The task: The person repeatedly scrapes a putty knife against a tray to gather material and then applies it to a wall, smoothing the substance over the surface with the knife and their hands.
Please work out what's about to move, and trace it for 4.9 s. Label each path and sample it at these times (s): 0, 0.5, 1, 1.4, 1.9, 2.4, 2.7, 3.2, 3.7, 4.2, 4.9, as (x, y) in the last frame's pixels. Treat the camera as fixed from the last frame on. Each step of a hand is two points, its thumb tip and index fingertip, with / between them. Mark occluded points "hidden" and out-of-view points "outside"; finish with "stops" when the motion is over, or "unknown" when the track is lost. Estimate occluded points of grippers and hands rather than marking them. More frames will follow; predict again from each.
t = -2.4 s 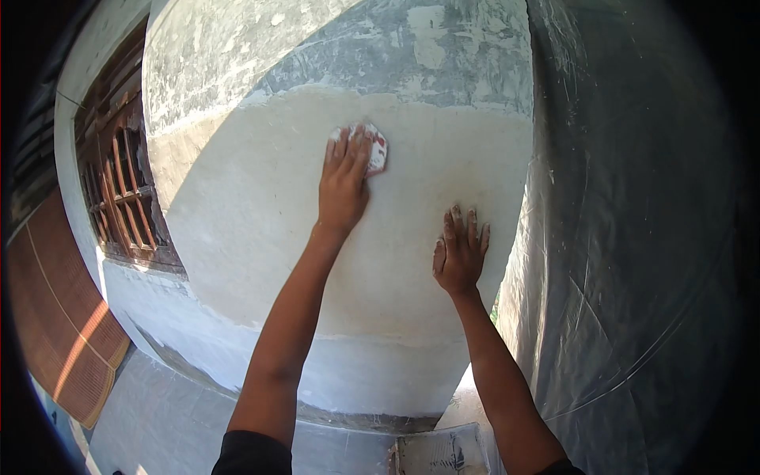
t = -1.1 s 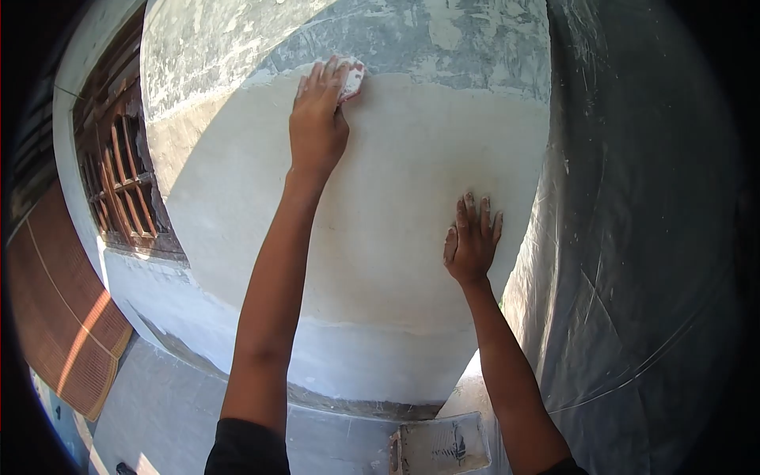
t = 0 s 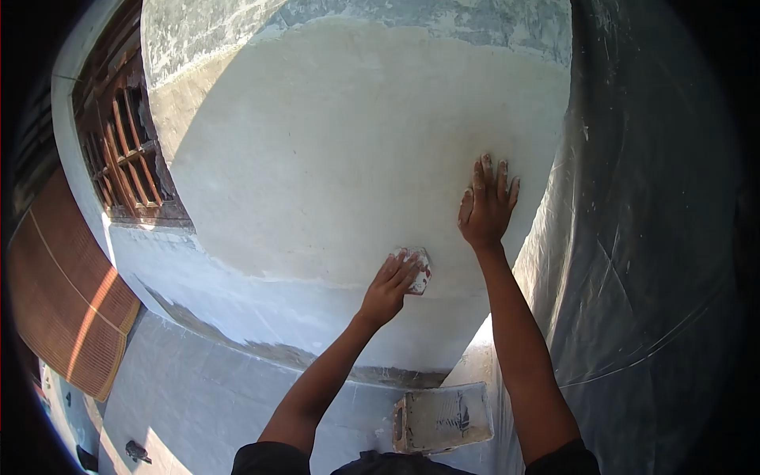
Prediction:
red plaster-covered putty scraper: (411, 271) (413, 388) (448, 419) (468, 411) (470, 410) (464, 416) (462, 406) (468, 411) (466, 418) (463, 423) (424, 329)
left hand: (399, 280)/(418, 261) (405, 396)/(416, 382) (439, 424)/(449, 415) (459, 411)/(473, 407) (460, 410)/(475, 406) (456, 413)/(469, 413) (453, 406)/(465, 403) (460, 413)/(472, 408) (457, 417)/(469, 415) (453, 425)/(464, 423) (417, 328)/(423, 323)
right hand: (470, 190)/(476, 162) (450, 300)/(455, 280) (440, 455)/(438, 454) (461, 448)/(456, 449) (462, 445)/(454, 447) (462, 445)/(452, 448) (463, 443)/(451, 446) (462, 445)/(450, 447) (462, 445)/(449, 447) (465, 447)/(452, 451) (487, 375)/(473, 381)

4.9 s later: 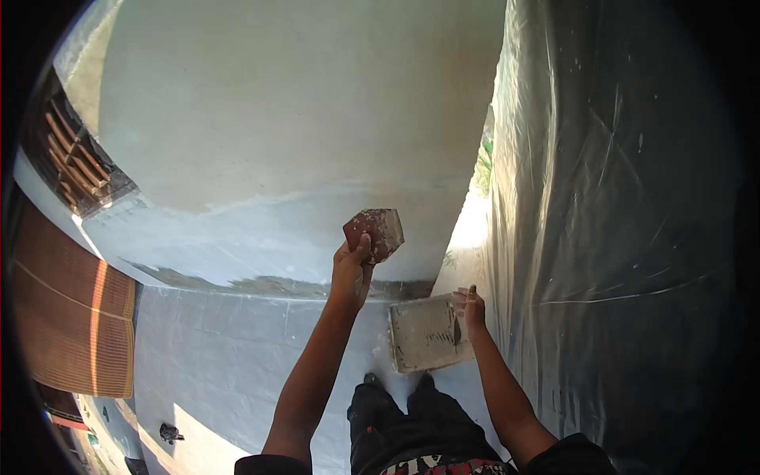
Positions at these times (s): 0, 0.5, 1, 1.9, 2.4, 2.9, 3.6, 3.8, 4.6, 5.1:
red plaster-covered putty scraper: (374, 234) (161, 41) outside outside outside outside outside outside (325, 48) outside
left hand: (364, 233)/(373, 226) (157, 50)/(162, 32) outside outside unknown
right hand: (470, 284)/(457, 290) (414, 19)/outside outside unknown

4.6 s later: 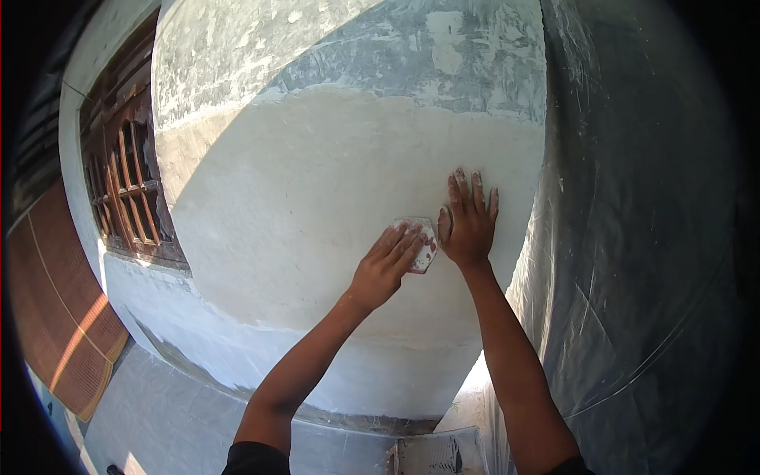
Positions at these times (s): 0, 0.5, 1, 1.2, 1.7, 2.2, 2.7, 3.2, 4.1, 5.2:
red plaster-covered putty scraper: (412, 245) (393, 170) (367, 123) (394, 176) (349, 122) (392, 220) (392, 203) (333, 152) (424, 423) (449, 466)
left hand: (395, 253)/(419, 226) (384, 188)/(401, 155) (351, 149)/(370, 107) (384, 195)/(401, 163) (335, 150)/(354, 108) (372, 238)/(399, 206) (380, 224)/(401, 191) (324, 175)/(339, 135) (406, 430)/(421, 405) (411, 465)/(409, 448)
right hand: (446, 209)/(451, 178) (447, 208)/(451, 178) (446, 208)/(451, 179) (447, 208)/(451, 179) (448, 209)/(451, 179) (447, 210)/(451, 179) (446, 209)/(451, 179) (447, 209)/(451, 179) (430, 435)/(422, 420) (450, 471)/(449, 464)

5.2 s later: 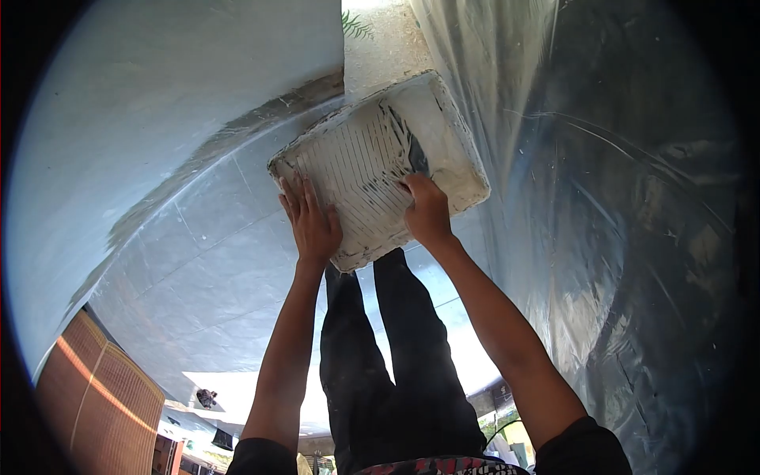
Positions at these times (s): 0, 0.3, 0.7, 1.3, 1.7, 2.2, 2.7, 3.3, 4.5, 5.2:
red plaster-covered putty scraper: (406, 186) (395, 138) (396, 122) (377, 136) (412, 149) (412, 147) (413, 145) (409, 129) (391, 208) hidden
left hand: (330, 206)/(304, 176) (328, 206)/(302, 175) (326, 206)/(304, 177) (326, 206)/(305, 176) (327, 206)/(307, 177) (324, 205)/(306, 176) (323, 205)/(306, 177) (324, 205)/(308, 177) (242, 279)/(180, 249) unknown
right hand: (413, 196)/(405, 181) (402, 156)/(394, 140) (405, 130)/(393, 115) (377, 140)/(377, 131) (406, 154)/(401, 147) (424, 157)/(408, 140) (413, 153)/(408, 142) (416, 138)/(412, 128) (391, 203)/(375, 167) unknown

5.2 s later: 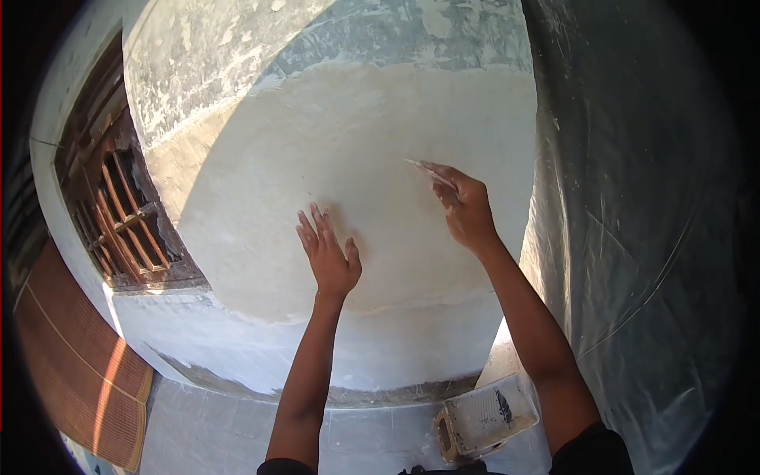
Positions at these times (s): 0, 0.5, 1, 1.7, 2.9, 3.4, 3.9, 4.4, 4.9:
red plaster-covered putty scraper: (432, 175) (388, 91) (406, 139) (414, 145) (425, 213) (408, 128) (399, 113) (425, 217) (406, 177)
left hand: (348, 238)/(325, 209) (339, 219)/(317, 194) (336, 221)/(315, 198) (336, 223)/(315, 198) (335, 225)/(318, 200) (335, 227)/(319, 202) stops
right hand: (432, 187)/(423, 166) (406, 103)/(378, 79) (416, 154)/(394, 130) (424, 162)/(401, 137) (426, 225)/(409, 204) (414, 146)/(394, 121) (408, 137)/(383, 108) (428, 235)/(411, 214) (407, 197)/(389, 177)

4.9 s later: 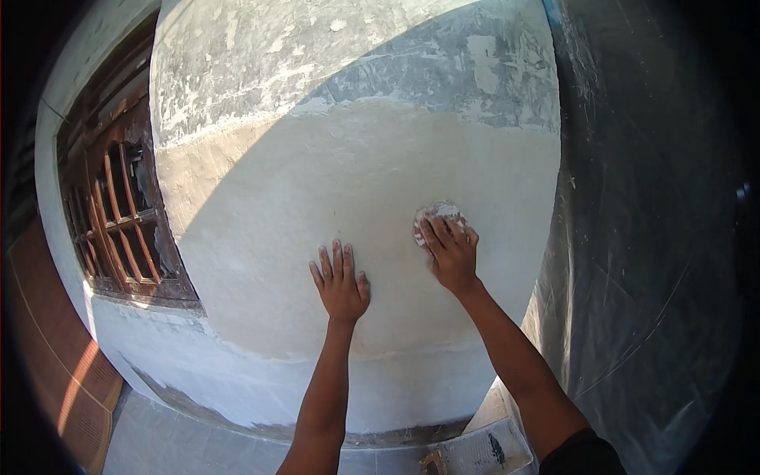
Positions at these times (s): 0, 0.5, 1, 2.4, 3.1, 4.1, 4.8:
red plaster-covered putty scraper: (438, 226) (456, 146) (458, 183) (462, 251) (456, 169) (491, 432) (500, 437)
left hand: (360, 273)/(344, 247) (359, 273)/(346, 247) (360, 279)/(343, 254) (369, 287)/(355, 261) (368, 288)/(355, 262) (428, 440)/(423, 418) (458, 470)/(448, 458)
right hand: (435, 245)/(423, 224) (457, 165)/(446, 136) (454, 203)/(444, 179) (471, 251)/(468, 249) (451, 188)/(438, 163) (483, 438)/(480, 432) (499, 437)/(498, 435)

